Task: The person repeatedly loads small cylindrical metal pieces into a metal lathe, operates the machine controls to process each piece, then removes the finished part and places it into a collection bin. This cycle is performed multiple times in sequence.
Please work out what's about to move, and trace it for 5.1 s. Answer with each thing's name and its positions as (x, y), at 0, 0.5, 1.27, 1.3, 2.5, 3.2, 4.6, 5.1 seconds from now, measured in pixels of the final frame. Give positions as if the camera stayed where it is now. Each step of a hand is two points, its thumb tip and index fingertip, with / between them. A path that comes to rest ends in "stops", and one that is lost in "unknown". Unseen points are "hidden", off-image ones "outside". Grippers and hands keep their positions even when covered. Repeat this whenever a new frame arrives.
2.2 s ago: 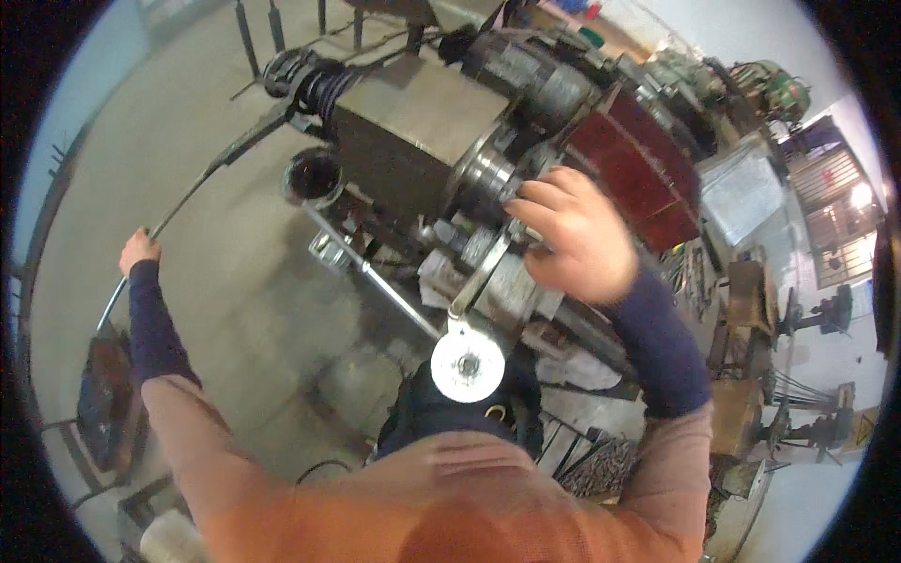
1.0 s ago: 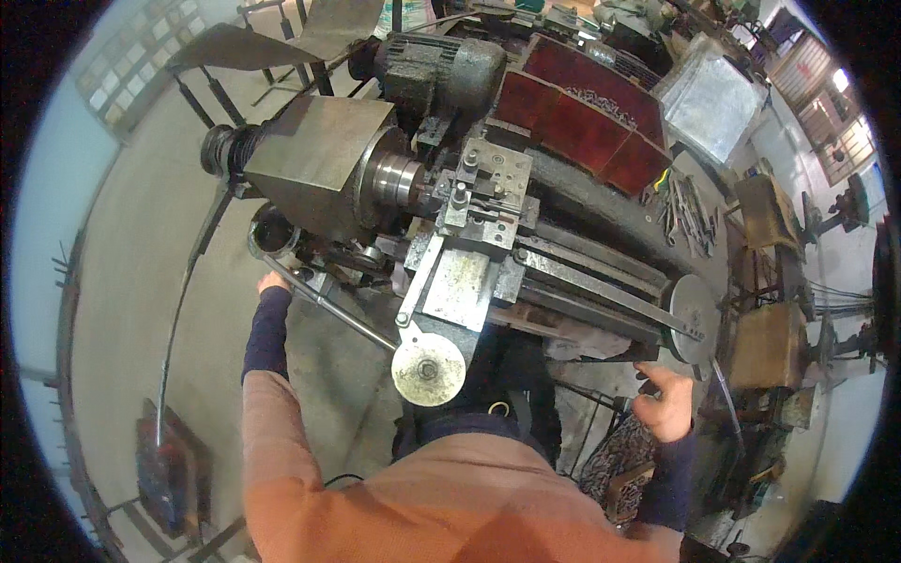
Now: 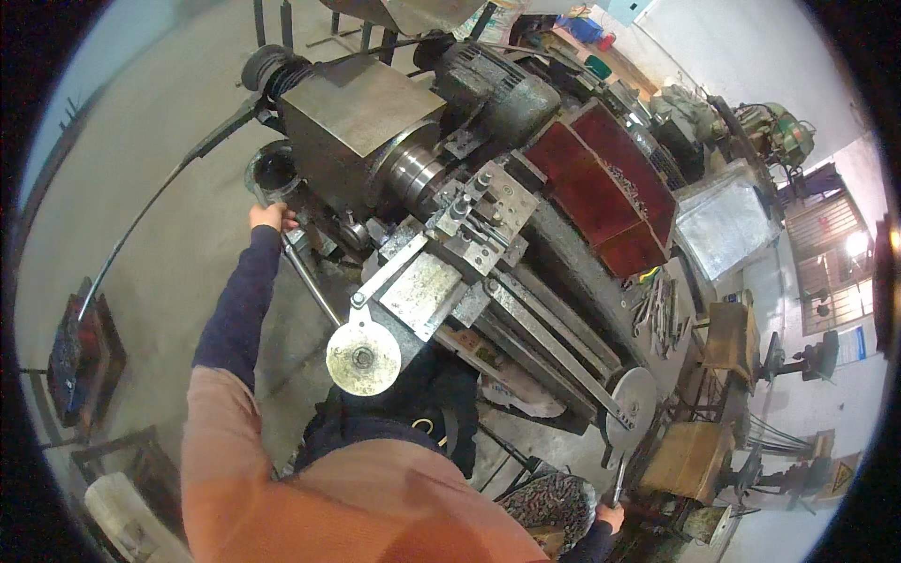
long curved steel clamping lever: (152, 201) (152, 201) (152, 201) (152, 201) (152, 201) (148, 183) (163, 229) (179, 208)
steel feed lever with bright round disc: (306, 277) (306, 277) (308, 274) (308, 275) (292, 261) stops
steel feed lever with large gray disc: (619, 481) (610, 489) (641, 466) (640, 469) (628, 520) stops
small hollow metal cylinder: hidden hidden hidden hidden hidden hidden (402, 254) (442, 195)
left hand: (284, 204)/(279, 204) (281, 207)/(274, 207) (286, 204)/(282, 204) (287, 205)/(283, 204) (292, 237)/(287, 230) (172, 179)/(168, 167) (407, 258)/(412, 266) (200, 214)/(196, 195)
right hand: (606, 506)/(615, 506) (595, 513)/(598, 518) (642, 481)/(645, 484) (640, 483)/(644, 487) (635, 413)/(648, 394) (444, 200)/(450, 189) (414, 311)/(404, 276) (448, 212)/(449, 201)

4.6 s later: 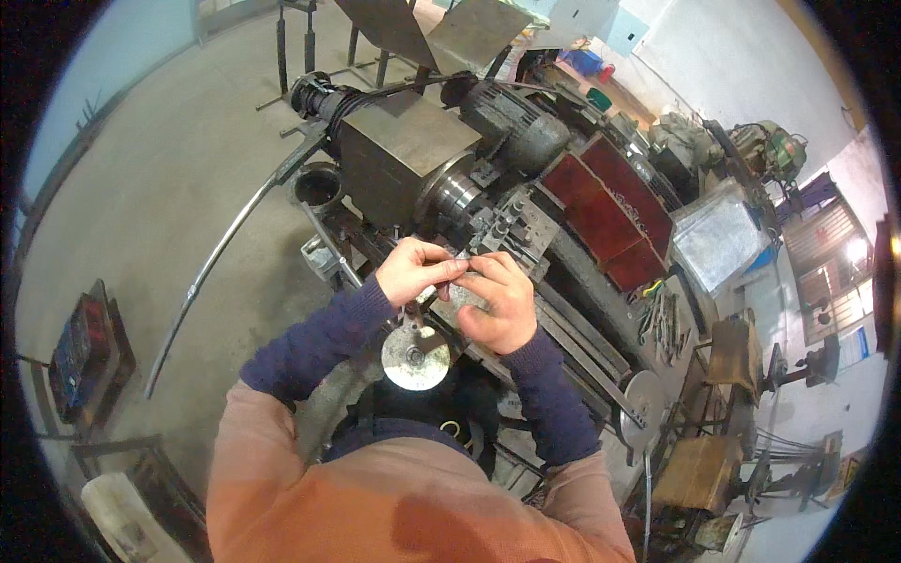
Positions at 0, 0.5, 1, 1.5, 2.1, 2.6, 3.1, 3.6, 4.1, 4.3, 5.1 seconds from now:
long curved steel clamping lever: (237, 225) (249, 209) (242, 212) (212, 172) (211, 188) stops
steel feed lever with bright round disc: (338, 256) (338, 256) (338, 256) (338, 256) (338, 256) (338, 256) (348, 285) (350, 278) (309, 325) (315, 321) (297, 318)
steel feed lever with large gray disc: (648, 500) (648, 500) (648, 500) (648, 500) (648, 500) (640, 477) (624, 488) (644, 476) (628, 482) (626, 481) (656, 454)
steel lathe carriage with tool block: (512, 232) (512, 232) (512, 232) (512, 232) (512, 232) (499, 247) (505, 243) (508, 240) (499, 254) (502, 253) (506, 252)
small hollow metal cylinder: (459, 262) (478, 218) (477, 218) (479, 218) hidden hidden hidden hidden hidden hidden hidden
left hand: (464, 265)/(464, 274) (255, 221)/(251, 203) (218, 255)/(208, 249) (181, 196)/(181, 189) (299, 242)/(294, 238) (295, 214)/(291, 215) (309, 225)/(302, 222) (304, 214)/(300, 218) (234, 287)/(226, 291) (234, 285)/(231, 287) (222, 274)/(215, 271)
right hand: (469, 309)/(464, 279) (484, 232)/(483, 224) (480, 233)/(474, 219) (482, 234)/(477, 221) (621, 389)/(628, 367) (632, 498)/(643, 500) (606, 515)/(616, 517) (633, 497)/(640, 503) (613, 512)/(617, 519) (604, 516)/(610, 522) (641, 476)/(651, 472)

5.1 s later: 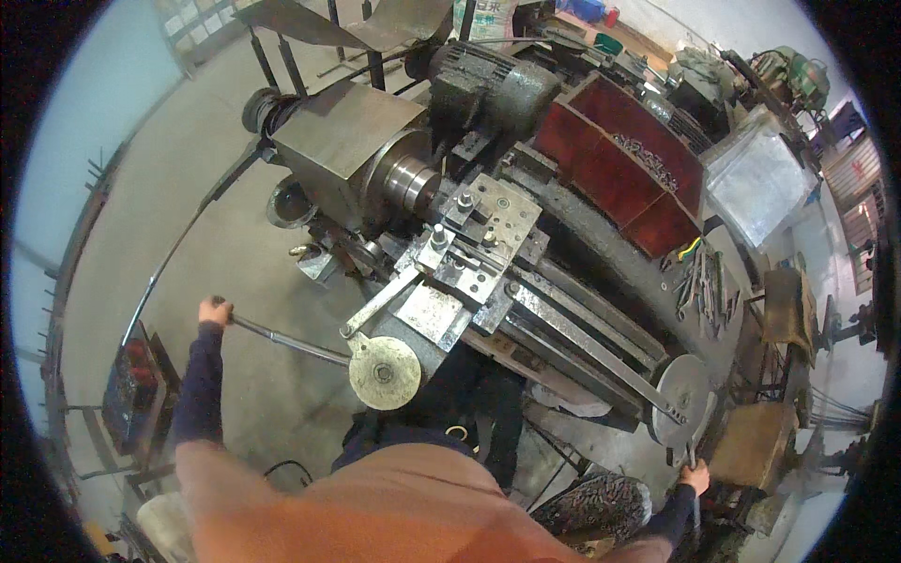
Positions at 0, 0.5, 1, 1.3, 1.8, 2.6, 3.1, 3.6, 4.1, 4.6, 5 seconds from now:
long curved steel clamping lever: (180, 238) (180, 238) (180, 238) (180, 238) (201, 244) (215, 263) stops
steel feed lever with large gray disc: (693, 459) (707, 480) stops
small hollow metal cylinder: hidden hidden hidden hidden (439, 192) (463, 384) (477, 385) (514, 354) (649, 243) hidden hidden
left hand: (230, 301)/(225, 299) (312, 257)/(306, 248) (321, 261)/(315, 258) (313, 258)/(310, 245) (185, 271)/(180, 278) (417, 375)/(432, 352) (467, 394)/(482, 377) (419, 362)/(429, 352) (319, 301)/(320, 288) (308, 301)/(315, 276) (315, 298)/(316, 279)
right hand: (686, 467)/(698, 462) (653, 483)/(671, 475) (682, 453)/(691, 440) (642, 326)/(647, 293) (442, 203)/(443, 195) (491, 438)/(463, 393) (502, 437)/(473, 395) (536, 399)/(520, 364) (646, 261)/(649, 228) (626, 547)/(628, 546) (585, 537)/(589, 543)

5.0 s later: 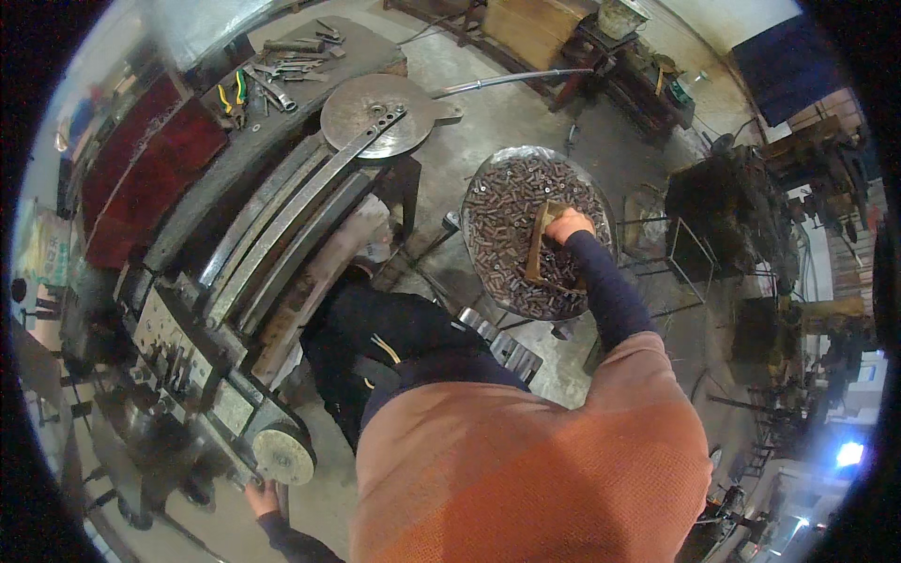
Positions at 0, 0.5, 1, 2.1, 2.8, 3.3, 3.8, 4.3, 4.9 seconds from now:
long curved steel clamping lever: (190, 536) (190, 536) (190, 536) (190, 536) (190, 536) (190, 536) outside outside outside
small hollow metal cylinder: hidden hidden (548, 212) (249, 394) (243, 410) (213, 442) (155, 376) (155, 382) (149, 379)
left hand: (270, 479)/(256, 474) (271, 477)/(258, 475) (255, 487)/(242, 476) (261, 419)/(255, 399) (252, 418)/(256, 408) (218, 453)/(228, 445) outside outside (225, 554)/(216, 552)
right hand: (551, 228)/(563, 222) (547, 235)/(558, 227) (540, 225)/(533, 207) (297, 417)/(263, 393) (290, 415)/(254, 414) (244, 430)/(224, 442) (158, 373)/(155, 369) (159, 381)/(156, 375) (150, 371)/(142, 366)

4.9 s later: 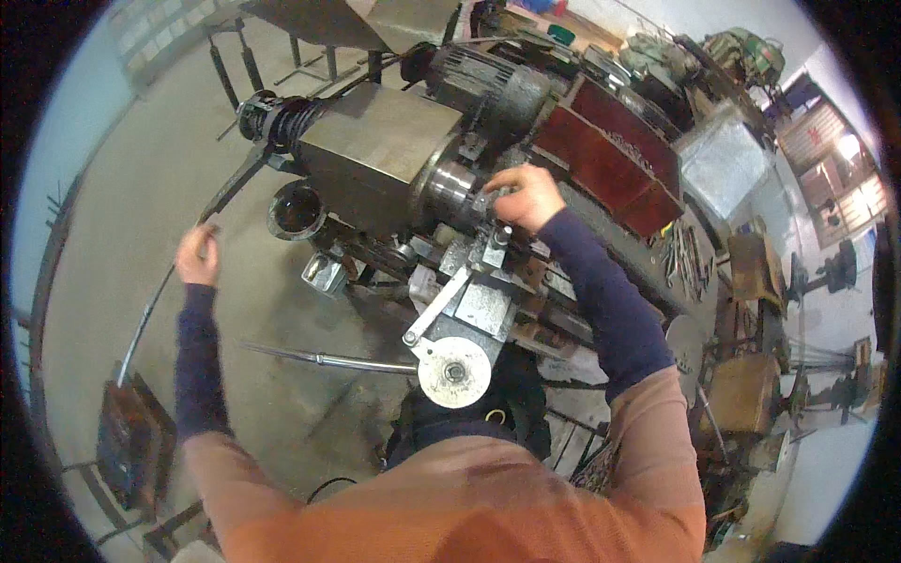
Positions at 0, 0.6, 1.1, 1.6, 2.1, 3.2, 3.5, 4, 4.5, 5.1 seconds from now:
long curved steel clamping lever: (201, 225) (202, 265) (202, 265) (202, 265) (202, 265) (202, 265) (202, 265) (202, 265) (202, 265) (180, 267)
steel feed lever with bright round disc: (329, 359) (329, 359) (329, 364) (333, 369) (331, 366) (362, 311) (367, 309) (357, 304) stops
steel feed lever with large gray disc: (710, 418) (710, 418) (703, 406) (680, 426) (679, 422) (684, 421) (705, 401) (715, 421) stops
steel lathe carriage with tool block: (518, 246) (518, 246) (518, 240) (518, 234) (522, 235) (525, 222) stops
small hollow metal cylinder: (483, 200) hidden hidden hidden hidden hidden hidden hidden hidden (462, 203)
left hand: (208, 244)/(208, 231) (290, 273)/(292, 261) (240, 333)/(241, 332) (232, 345)/(232, 334) (231, 336)/(233, 330) (296, 246)/(298, 249) (301, 242)/(301, 247) (293, 274)/(279, 263) (317, 280)/(310, 279) (179, 266)/(171, 258)
right hand: (500, 207)/(491, 191) (693, 371)/(694, 357) (694, 415)/(704, 409) (668, 450)/(673, 449) (668, 447)/(671, 448) (670, 438)/(678, 445) (698, 411)/(704, 414) (666, 423)/(679, 415) (682, 386)/(685, 374) (478, 215)/(472, 202)

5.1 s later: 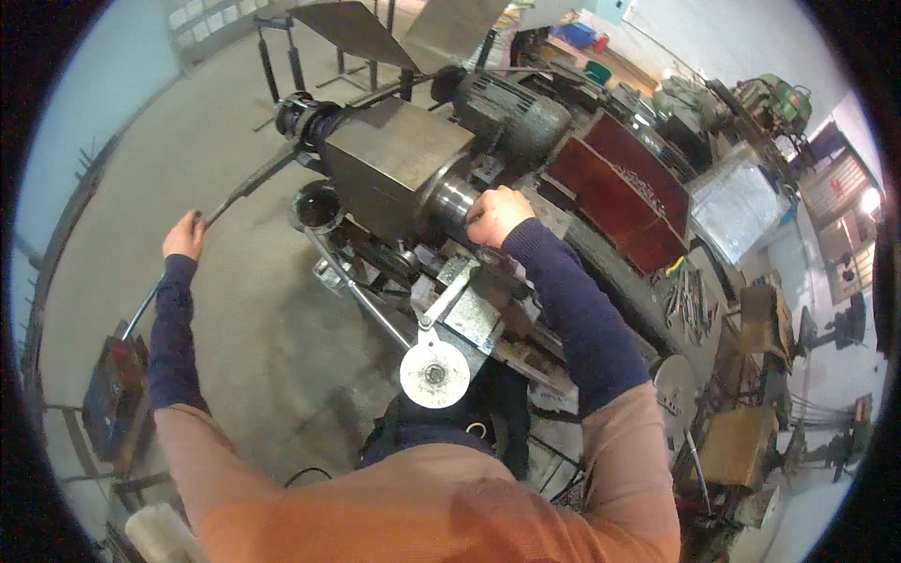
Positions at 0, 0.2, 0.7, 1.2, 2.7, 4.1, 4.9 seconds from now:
long curved steel clamping lever: (208, 224) (225, 229) (254, 252) (244, 261) (244, 261) (211, 209) (210, 230)
small hollow metal cylinder: (470, 215) (471, 212) (490, 253) (492, 327) (476, 323) (486, 222) hidden
left hand: (207, 229)/(201, 220) (208, 259)/(194, 262) (280, 289)/(268, 281) (483, 313)/(491, 341) (478, 318)/(475, 327) (181, 232)/(179, 224) (304, 261)/(303, 253)
right hand: (482, 228)/(480, 216) (478, 221)/(482, 215) (505, 295)/(494, 264) (502, 376)/(490, 338) (488, 360)/(478, 332) (492, 235)/(483, 222) (684, 418)/(692, 401)

